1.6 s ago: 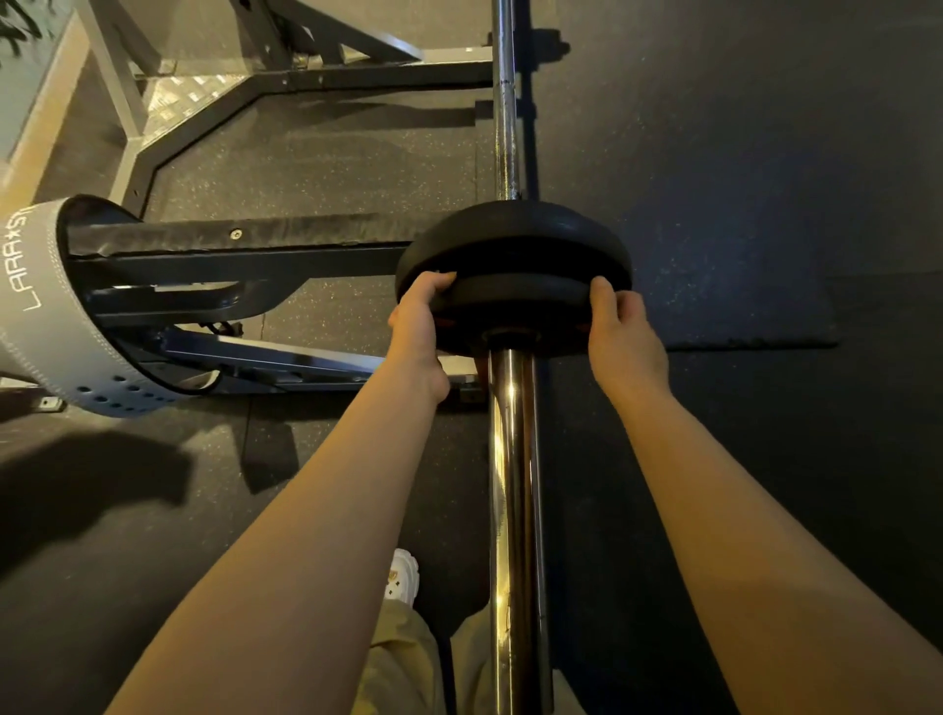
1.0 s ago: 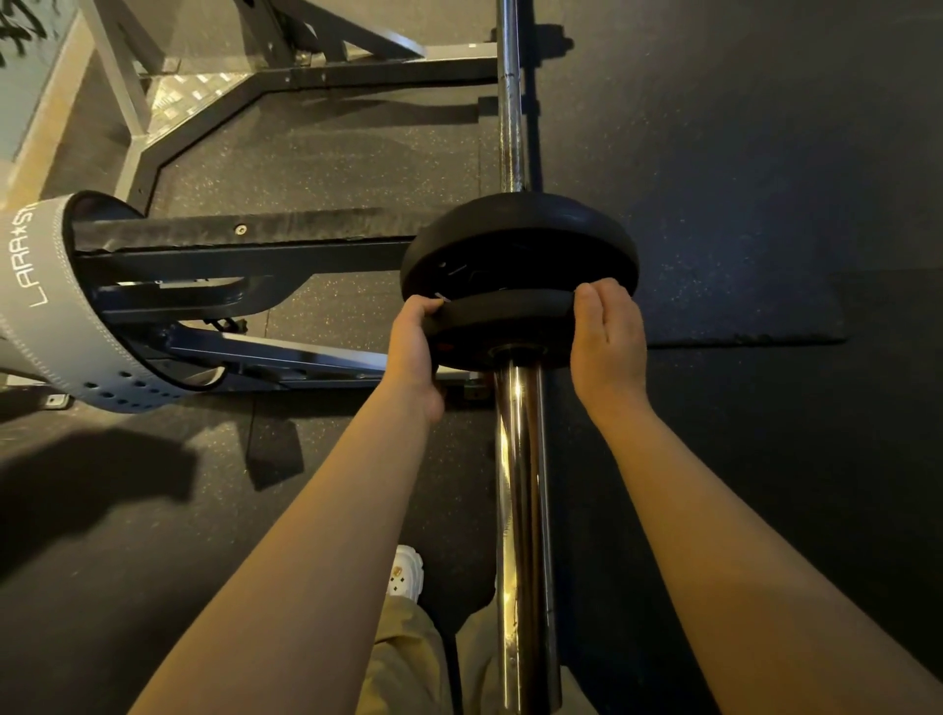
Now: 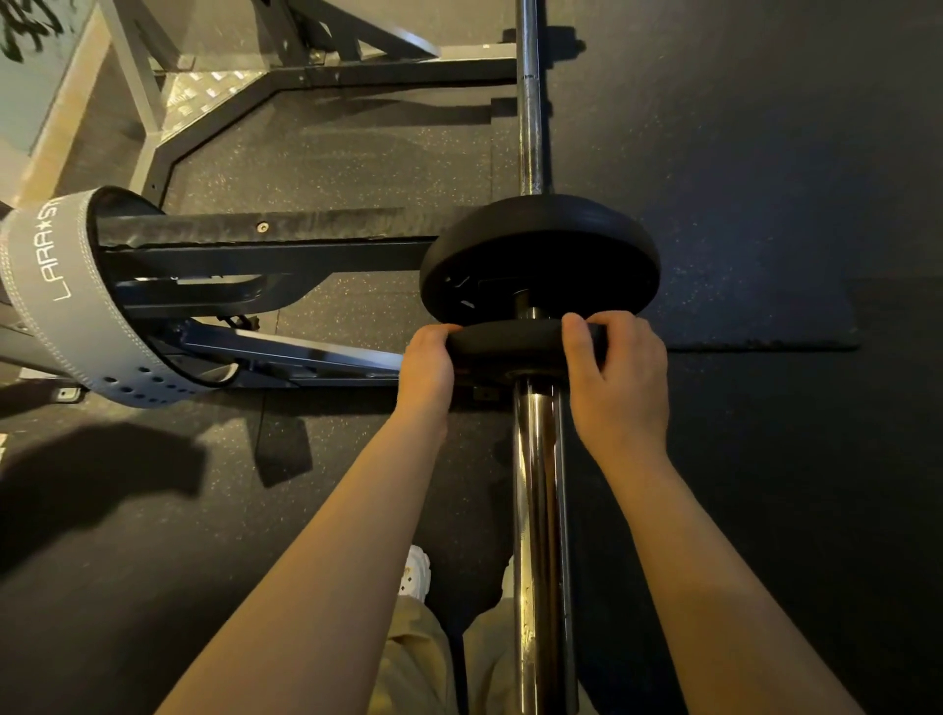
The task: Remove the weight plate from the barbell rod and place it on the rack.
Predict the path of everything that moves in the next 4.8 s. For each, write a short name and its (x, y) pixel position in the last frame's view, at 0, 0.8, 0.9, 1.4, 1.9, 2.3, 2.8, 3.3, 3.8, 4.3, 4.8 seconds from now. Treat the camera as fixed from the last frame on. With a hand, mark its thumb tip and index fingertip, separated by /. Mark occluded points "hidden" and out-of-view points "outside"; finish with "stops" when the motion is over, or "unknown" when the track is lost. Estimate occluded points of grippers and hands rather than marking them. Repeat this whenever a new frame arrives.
small black weight plate with red labels: (525, 348) (555, 379) (548, 382) (547, 399) (546, 418) (533, 426) (532, 463) (547, 589) (559, 602) (557, 618) (556, 666)
left hand: (452, 323)/(471, 327) (496, 363)/(501, 349) (482, 368)/(494, 360) (475, 389)/(488, 381) (480, 405)/(488, 398) (455, 408)/(473, 406) (445, 443)/(475, 443) (453, 591)/(473, 548) (488, 547)/(485, 545) (465, 576)/(480, 585) (446, 611)/(473, 611)
right hand: (575, 320)/(578, 332) (640, 355)/(615, 376) (631, 357)/(609, 378) (622, 375)/(605, 385) (620, 390)/(603, 396) (580, 400)/(582, 404) (599, 450)/(578, 437) (652, 576)/(612, 572) (667, 601)/(631, 586) (650, 610)/(634, 585) (630, 712)/(618, 658)

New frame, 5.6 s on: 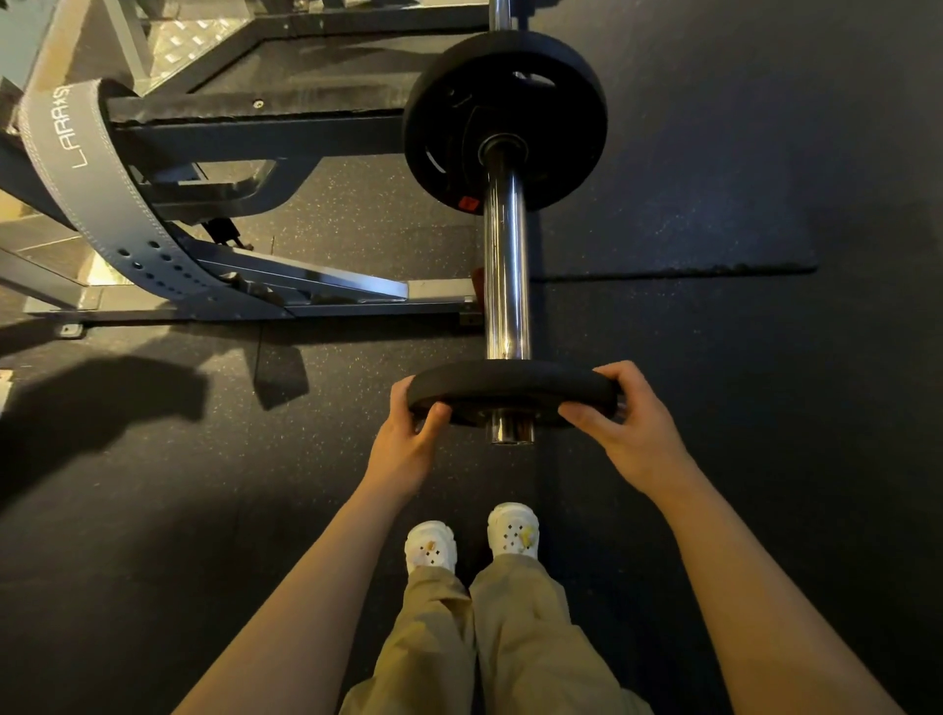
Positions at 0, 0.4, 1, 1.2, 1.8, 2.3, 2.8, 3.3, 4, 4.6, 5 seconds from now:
small black weight plate with red labels: (511, 391) (513, 403) (512, 410) (510, 443) (474, 557) (219, 477) hidden hidden hidden hidden hidden
left hand: (455, 403)/(428, 368) (448, 415)/(425, 384) (458, 410)/(430, 395) (439, 445)/(431, 430) (372, 494)/(409, 513) (5, 411)/(114, 455) unknown
right hand: (560, 408)/(580, 381) (561, 422)/(583, 393) (553, 432)/(580, 400) (541, 464)/(574, 433) (510, 475)/(532, 498) (268, 336)/(318, 385) unknown

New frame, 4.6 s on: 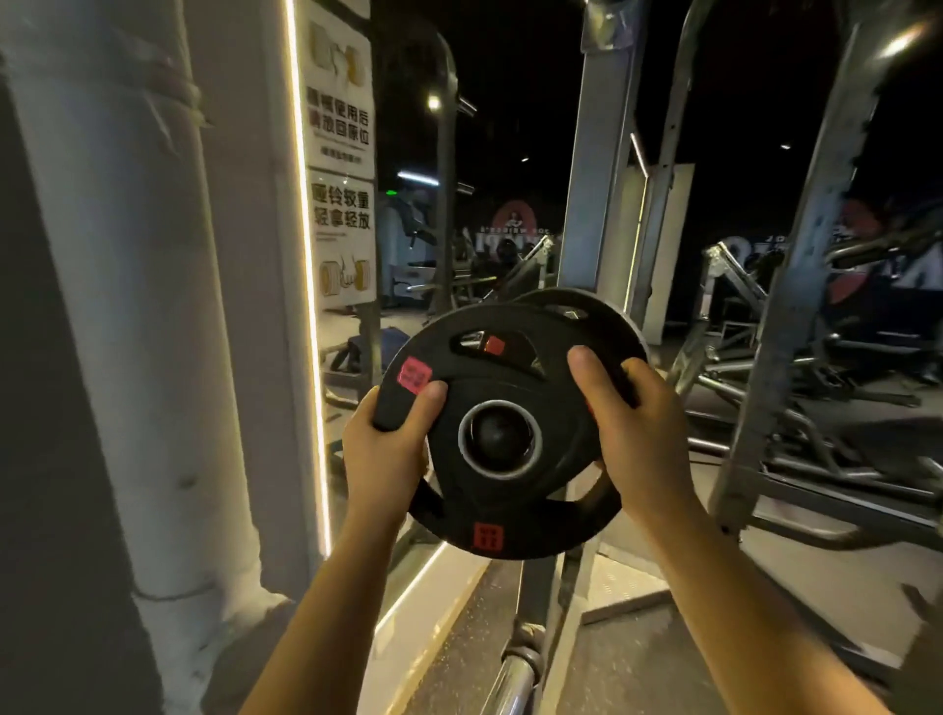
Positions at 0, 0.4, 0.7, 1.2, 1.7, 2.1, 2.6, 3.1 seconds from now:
small black weight plate with red labels: (504, 433) (502, 427) (502, 427) (506, 421) (513, 416) (523, 410) (527, 406) (531, 403)
left hand: (444, 388)/(429, 381) (444, 393)/(445, 385) (450, 391)/(444, 393) (449, 394)/(459, 395) (454, 389)/(467, 391) (462, 405)/(473, 408) (445, 377)/(453, 385) (428, 410)/(463, 412)
right hand: (571, 350)/(580, 395) (567, 383)/(592, 405) (547, 356)/(576, 375) (550, 349)/(581, 369) (548, 348)/(588, 362) (515, 319)/(529, 306) (512, 317)/(523, 292) (490, 313)/(496, 299)

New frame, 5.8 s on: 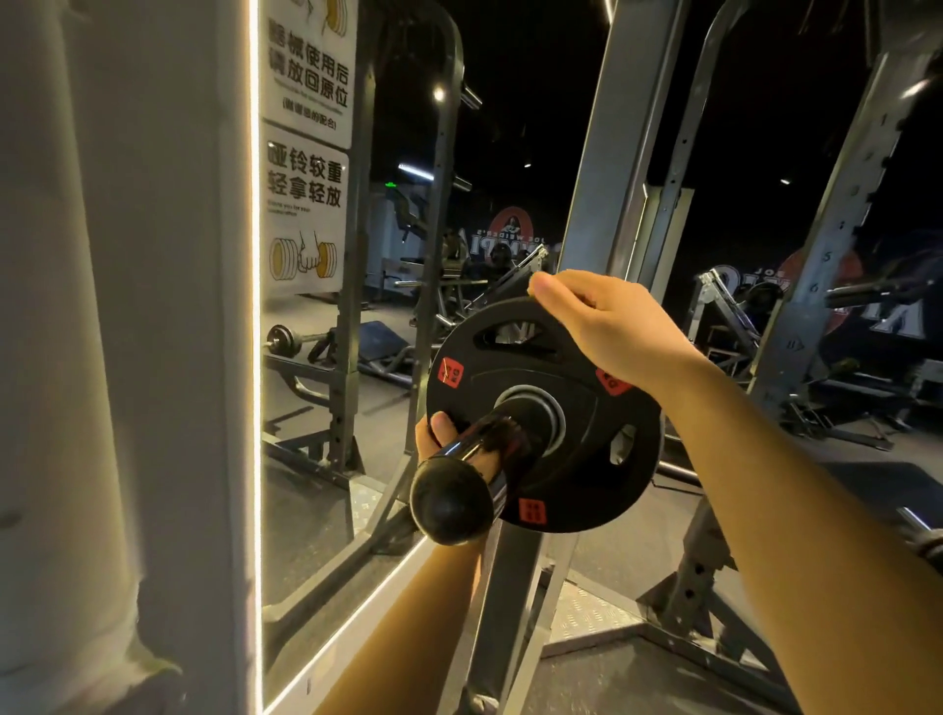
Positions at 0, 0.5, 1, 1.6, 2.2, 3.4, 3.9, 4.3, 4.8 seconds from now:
right hand: (529, 281)/(528, 304) (570, 268)/(538, 289) (592, 354)/(612, 313) (663, 334)/(648, 312) (774, 599)/(761, 598) unknown

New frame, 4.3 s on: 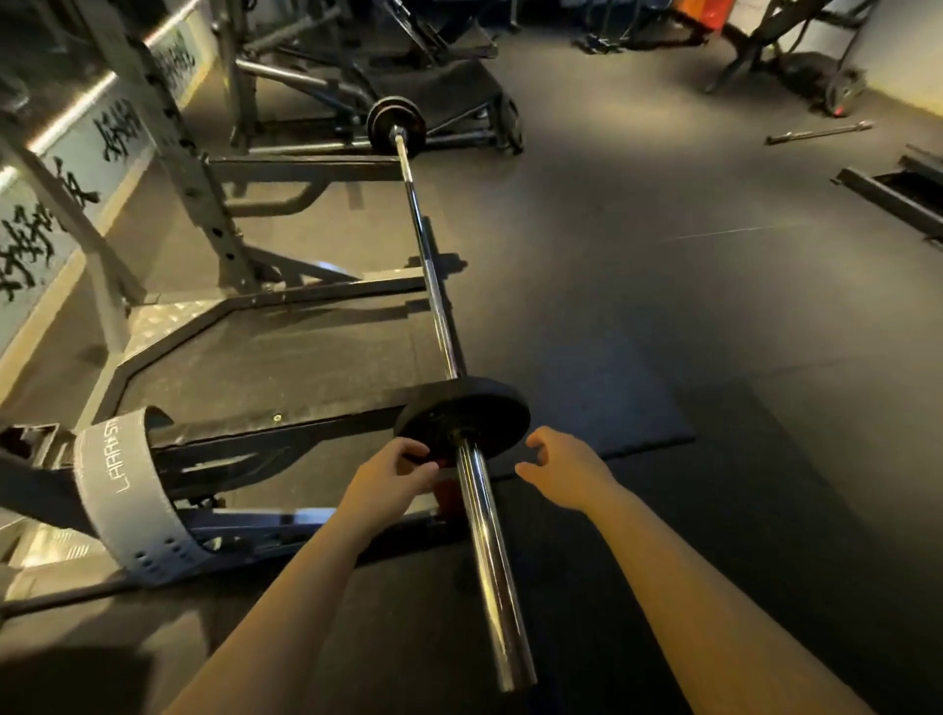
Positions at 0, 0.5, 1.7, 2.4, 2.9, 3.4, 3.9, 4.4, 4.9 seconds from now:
large black weight plate: (463, 423) (467, 419) (466, 440) (478, 439) (455, 447) (474, 451) (465, 461) stops
left hand: (437, 471)/(433, 453) (431, 429)/(411, 379) (422, 443)/(401, 394) (429, 429)/(421, 376) (415, 459)/(405, 440) (421, 444)/(418, 423) (421, 471)/(410, 453) (423, 464)/(420, 447) (424, 470)/(419, 452)
right hand: (517, 465)/(526, 438) (496, 413)/(504, 369) (496, 414)/(502, 384) (507, 439)/(518, 416) (494, 425)/(499, 396) (509, 444)/(520, 423) (506, 445)/(513, 419) (516, 456)/(525, 436) (514, 454)/(523, 432)

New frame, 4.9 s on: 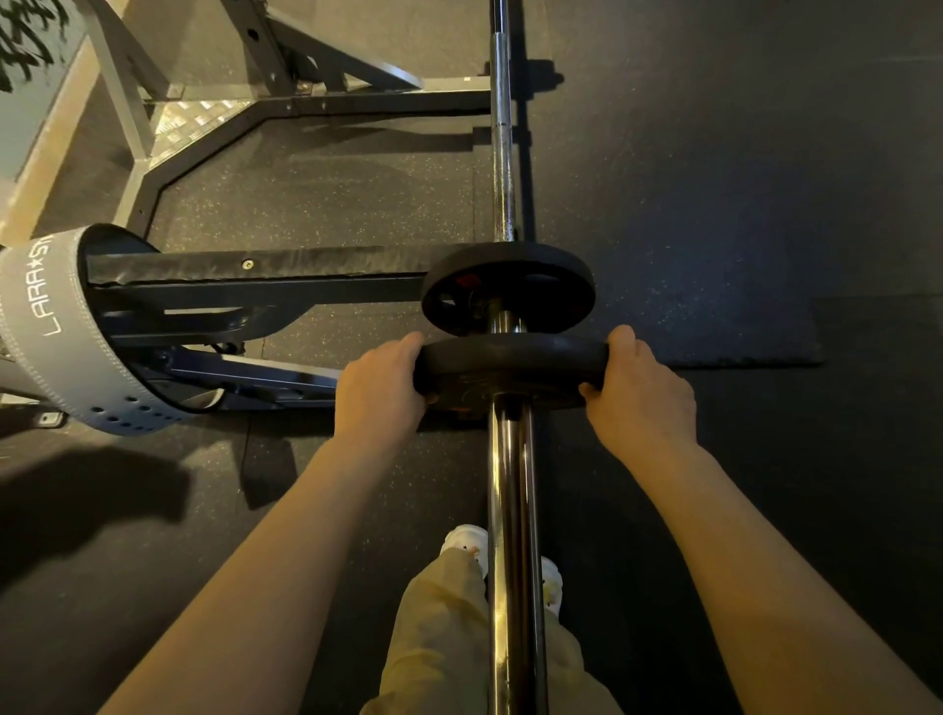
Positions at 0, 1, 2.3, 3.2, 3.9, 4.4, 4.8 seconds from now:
large black weight plate: (510, 372) (491, 407) (518, 489) (513, 518) (522, 550) (534, 600) (526, 626)
left hand: (433, 378)/(429, 348) (431, 437)/(412, 397) (428, 504)/(416, 459) (421, 528)/(408, 493) (419, 554)/(415, 512) (428, 604)/(435, 555) (417, 638)/(416, 582)
right hand: (581, 380)/(605, 347) (550, 408)/(564, 364) (588, 498)/(609, 458) (588, 535)/(614, 488) (599, 566)/(622, 519) (606, 616)/(636, 567) (610, 642)/(632, 595)

